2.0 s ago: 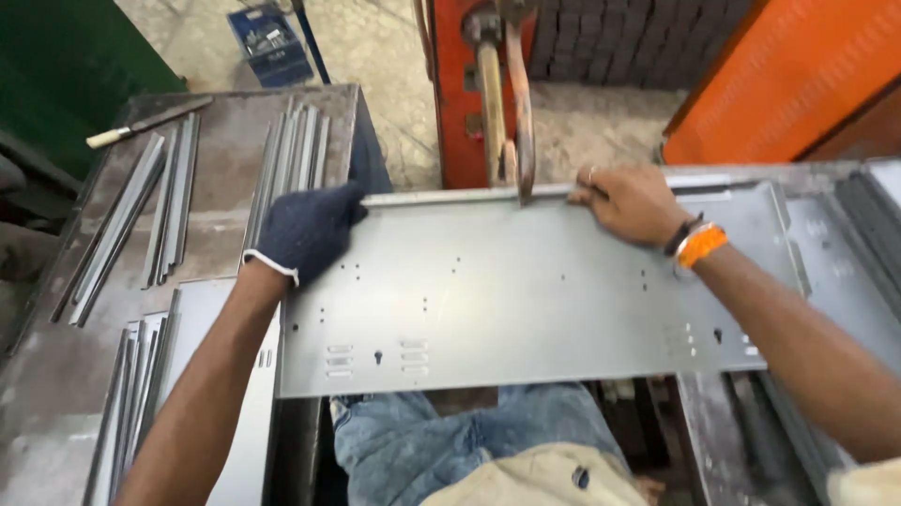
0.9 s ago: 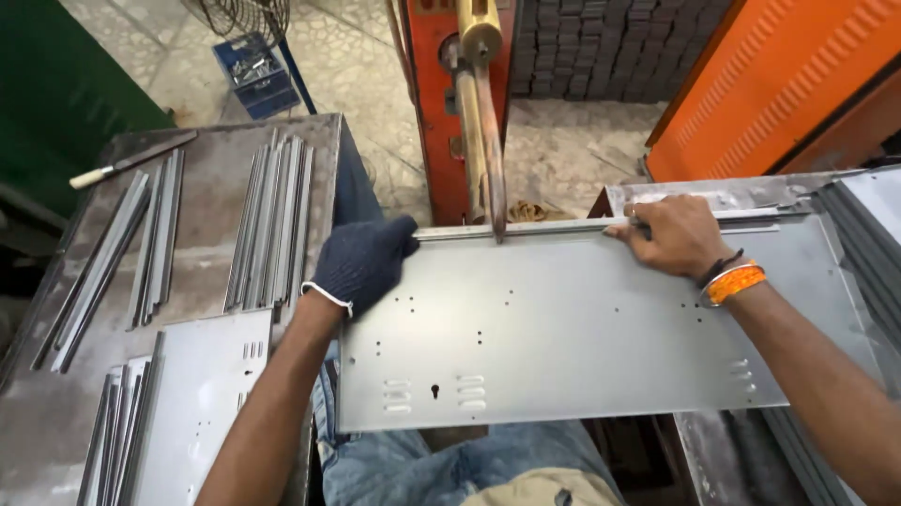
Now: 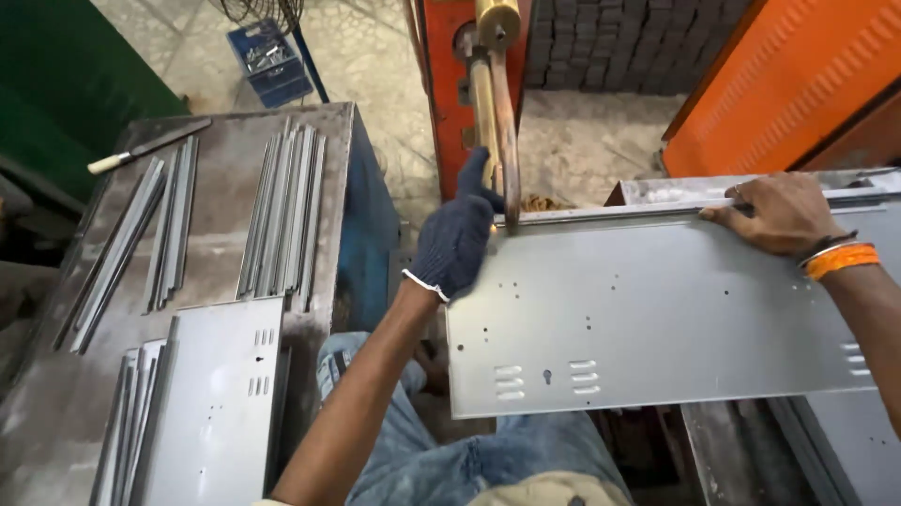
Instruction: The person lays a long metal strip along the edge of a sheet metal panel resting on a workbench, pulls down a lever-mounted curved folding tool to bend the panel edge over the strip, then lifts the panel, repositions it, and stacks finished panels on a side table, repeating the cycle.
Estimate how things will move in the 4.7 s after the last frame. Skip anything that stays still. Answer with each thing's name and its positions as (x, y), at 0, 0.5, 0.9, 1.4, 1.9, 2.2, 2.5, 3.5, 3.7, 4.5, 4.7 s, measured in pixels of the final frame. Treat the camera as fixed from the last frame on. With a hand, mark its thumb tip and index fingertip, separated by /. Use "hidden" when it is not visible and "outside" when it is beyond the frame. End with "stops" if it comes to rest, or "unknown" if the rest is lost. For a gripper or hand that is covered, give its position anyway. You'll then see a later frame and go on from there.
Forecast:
vented sheet metal panel: (676, 312) (456, 321) (397, 316) (403, 328) (337, 336) (315, 332) (313, 338) (406, 448) (405, 452) (270, 472) (235, 473)
long metal spacer bar: (676, 209) (467, 217) (418, 218) (418, 226) (348, 225) (324, 224) (316, 233) (415, 349) (411, 354) (492, 358) (464, 363)
metal channel strip: (676, 219) (467, 225) (425, 227) (417, 234) (347, 233) (323, 232) (315, 241) hidden hidden hidden hidden
left hand: (477, 198)/(470, 150) (290, 235)/(281, 220) (419, 242)/(415, 202) (462, 233)/(446, 229) (395, 233)/(370, 237) (373, 227)/(358, 224) (363, 242)/(347, 237) (449, 361)/(425, 352) (445, 364)/(423, 349) (226, 409)/(234, 403) (157, 444)/(163, 438)
right hand: (705, 219)/(749, 219) (585, 220)/(597, 209) (531, 220)/(547, 222) (528, 226)/(542, 221) (537, 217)/(531, 207) (524, 212)/(509, 197) (533, 217)/(508, 189) (509, 351)/(509, 315) (481, 359)/(490, 322) (549, 415)/(552, 420) (523, 411)/(525, 415)

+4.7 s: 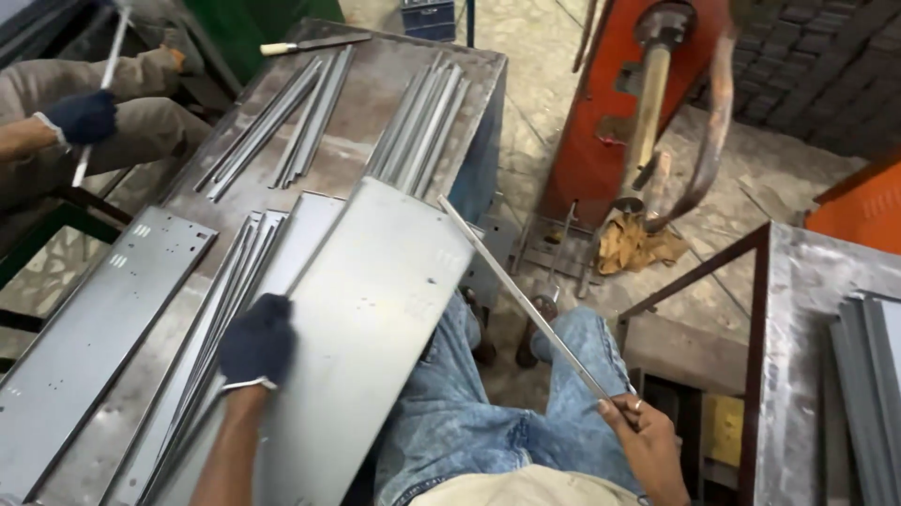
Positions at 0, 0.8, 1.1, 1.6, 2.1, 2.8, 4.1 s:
vented sheet metal panel: (338, 358) (453, 273) stops
vented sheet metal panel: (887, 372) (887, 372) (887, 372) outside outside (759, 292) (666, 238)
long metal spacer bar: (556, 342) (655, 395) outside outside outside (878, 231) (746, 161)
left hand: (282, 309)/(286, 306) (651, 373)/(661, 387) (720, 432)/(719, 429) (740, 449)/(731, 450) (799, 467)/(809, 440) (645, 272)/(652, 249) (579, 118)/(586, 108)
right hand: (605, 408)/(604, 413) (655, 435)/(671, 432) (892, 481)/outside (900, 453)/outside outside (798, 302)/(813, 273) (731, 157)/(757, 170)

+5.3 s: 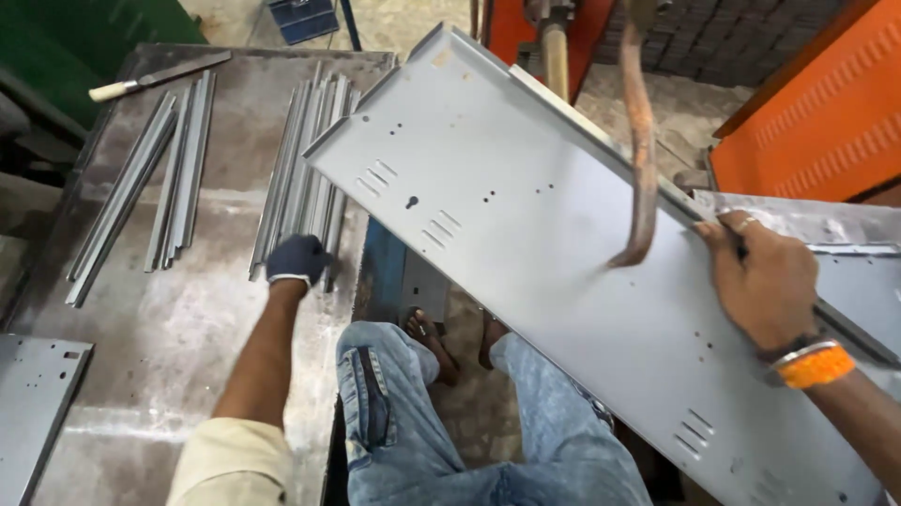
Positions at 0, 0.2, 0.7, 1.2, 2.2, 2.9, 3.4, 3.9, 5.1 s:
vented sheet metal panel: (605, 274) (603, 259) (605, 257) (601, 270) (601, 272) (622, 287) (611, 278) (606, 282) (617, 283)
long metal spacer bar: (690, 211) (682, 205) (683, 203) (676, 193) (638, 175) (664, 181) (651, 179) (647, 177) (628, 177)
metal channel strip: (338, 204) (338, 204) (339, 190) (325, 240) (350, 263) (649, 190) (641, 185) (637, 185) (620, 185)
left hand: (331, 258)/(320, 256) (331, 256)/(326, 258) (338, 250)/(317, 236) (327, 315)/(336, 313) (106, 338)/(119, 311) (464, 199)/(438, 170) (441, 177)/(422, 178) (406, 177)/(411, 156) (384, 169)/(398, 147)
right hand: (703, 225)/(720, 226) (704, 225)/(720, 229) (702, 223)/(718, 228) (693, 210)/(709, 206) (658, 174)/(673, 177) (663, 183)/(661, 167) (670, 180)/(664, 163) (666, 183)/(663, 169) (671, 186)/(650, 168)

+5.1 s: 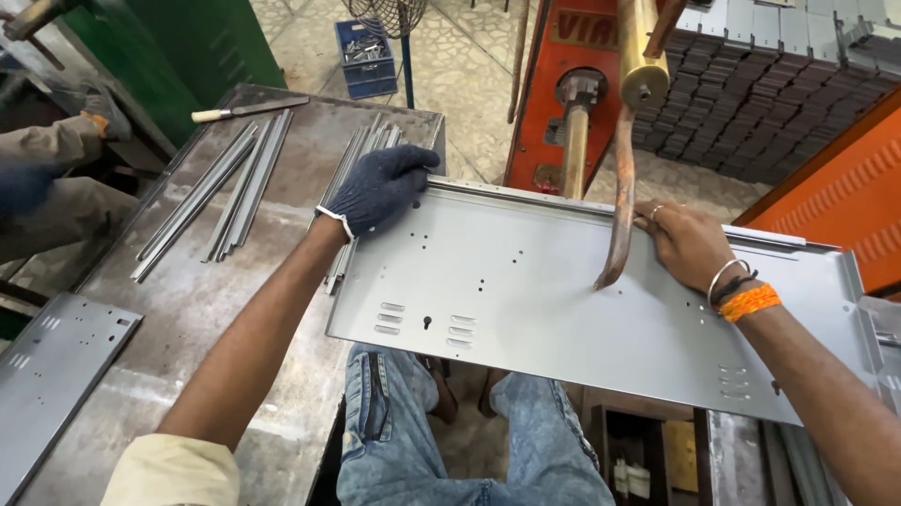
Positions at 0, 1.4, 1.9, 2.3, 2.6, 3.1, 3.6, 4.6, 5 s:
vented sheet metal panel: (598, 295) (605, 359) (609, 375) (695, 387) (702, 408) (781, 409) (798, 417) (516, 348) (499, 352)
long metal spacer bar: (612, 209) (645, 267) (646, 282) (731, 290) (730, 305) (817, 307) (827, 316) (547, 254) (535, 257)
metal channel strip: (608, 218) (638, 276) (641, 289) (724, 299) (725, 313) (810, 317) (821, 325) (544, 264) (532, 265)
left hand: (423, 177)/(435, 163) (442, 239)/(444, 226) (444, 244)/(447, 242) (524, 252)/(515, 248) (533, 265)/(524, 262) (616, 233)/(617, 202) (599, 234)/(610, 196) (471, 242)/(468, 204) (558, 267)/(545, 259)
right hand: (651, 225)/(636, 209) (663, 273)/(672, 271) (669, 291)/(669, 285) (731, 296)/(753, 276) (731, 318)/(758, 319) (811, 311)/(854, 339) (825, 321)/(861, 325) (648, 274)/(665, 283) (637, 282)/(652, 287)

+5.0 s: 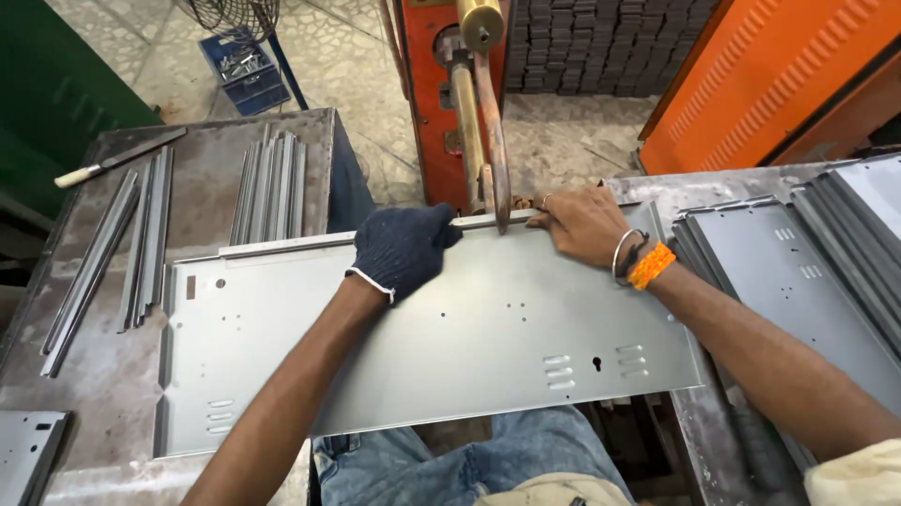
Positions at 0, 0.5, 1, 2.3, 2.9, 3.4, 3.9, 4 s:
vented sheet metal panel: (429, 330) (431, 327) (343, 364) (449, 431) (453, 461) (405, 466) (270, 498) outside
long metal spacer bar: (436, 228) (438, 221) (340, 250) (442, 331) (505, 341) (734, 382) (489, 381) (456, 384)
metal channel strip: (436, 236) (438, 230) (340, 260) hidden hidden hidden hidden hidden
left hand: (457, 230)/(445, 227) (454, 227)/(445, 225) (370, 254)/(354, 254) (453, 345)/(444, 330) (450, 363)/(442, 340) (410, 354)/(402, 346) (233, 434)/(236, 435) (196, 466)/(199, 471)
right hand: (539, 221)/(555, 222) (534, 212)/(549, 209) (544, 216)/(541, 214) (566, 348)/(575, 307) (467, 368)/(477, 332) (759, 401)/(774, 393) (523, 396)/(534, 391) (488, 395)/(500, 390)

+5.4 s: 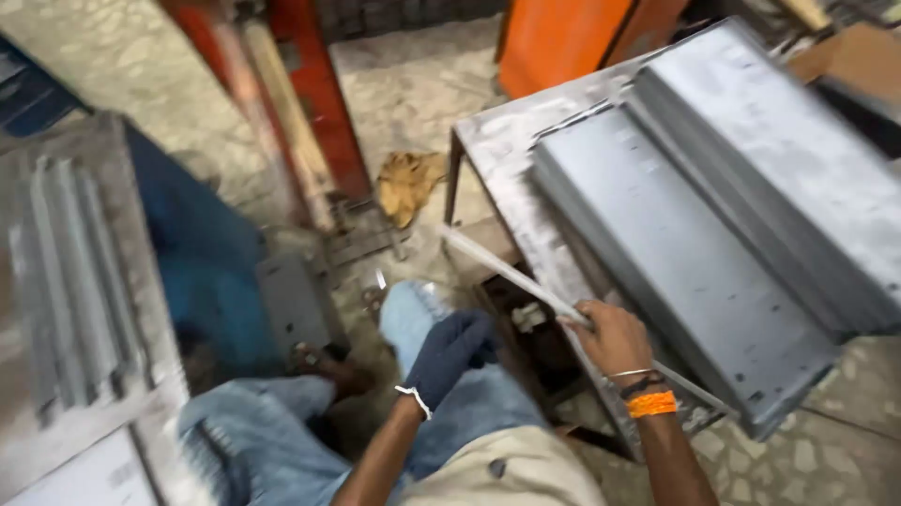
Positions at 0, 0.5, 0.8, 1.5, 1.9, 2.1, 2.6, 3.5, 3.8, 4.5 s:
vented sheet metal panel: (683, 260) (718, 292) (669, 314) (438, 268) (358, 272) (341, 265) (346, 249) (376, 247) (352, 251) (359, 242)
long metal spacer bar: (591, 323) (669, 300) (623, 292) (532, 166) (535, 193) (565, 187) (365, 173) (377, 144) (357, 143) (386, 145)
left hand: (483, 323)/(493, 328) (577, 318)/(576, 331) (657, 343)/(634, 322) (388, 285)/(380, 257) (309, 291)/(308, 263) (232, 244)/(200, 209) (203, 260)/(164, 184) (177, 198)/(169, 193) (90, 204)/(58, 162) (170, 339)/(158, 343)
right hand: (567, 322)/(578, 308) (654, 303)/(665, 296) (615, 277)/(623, 279) (542, 238)/(531, 214) (563, 229)/(551, 235) (599, 206)/(603, 190) (376, 177)/(390, 152) (385, 145)/(395, 134) (394, 143)/(403, 138) (407, 154)/(428, 148)

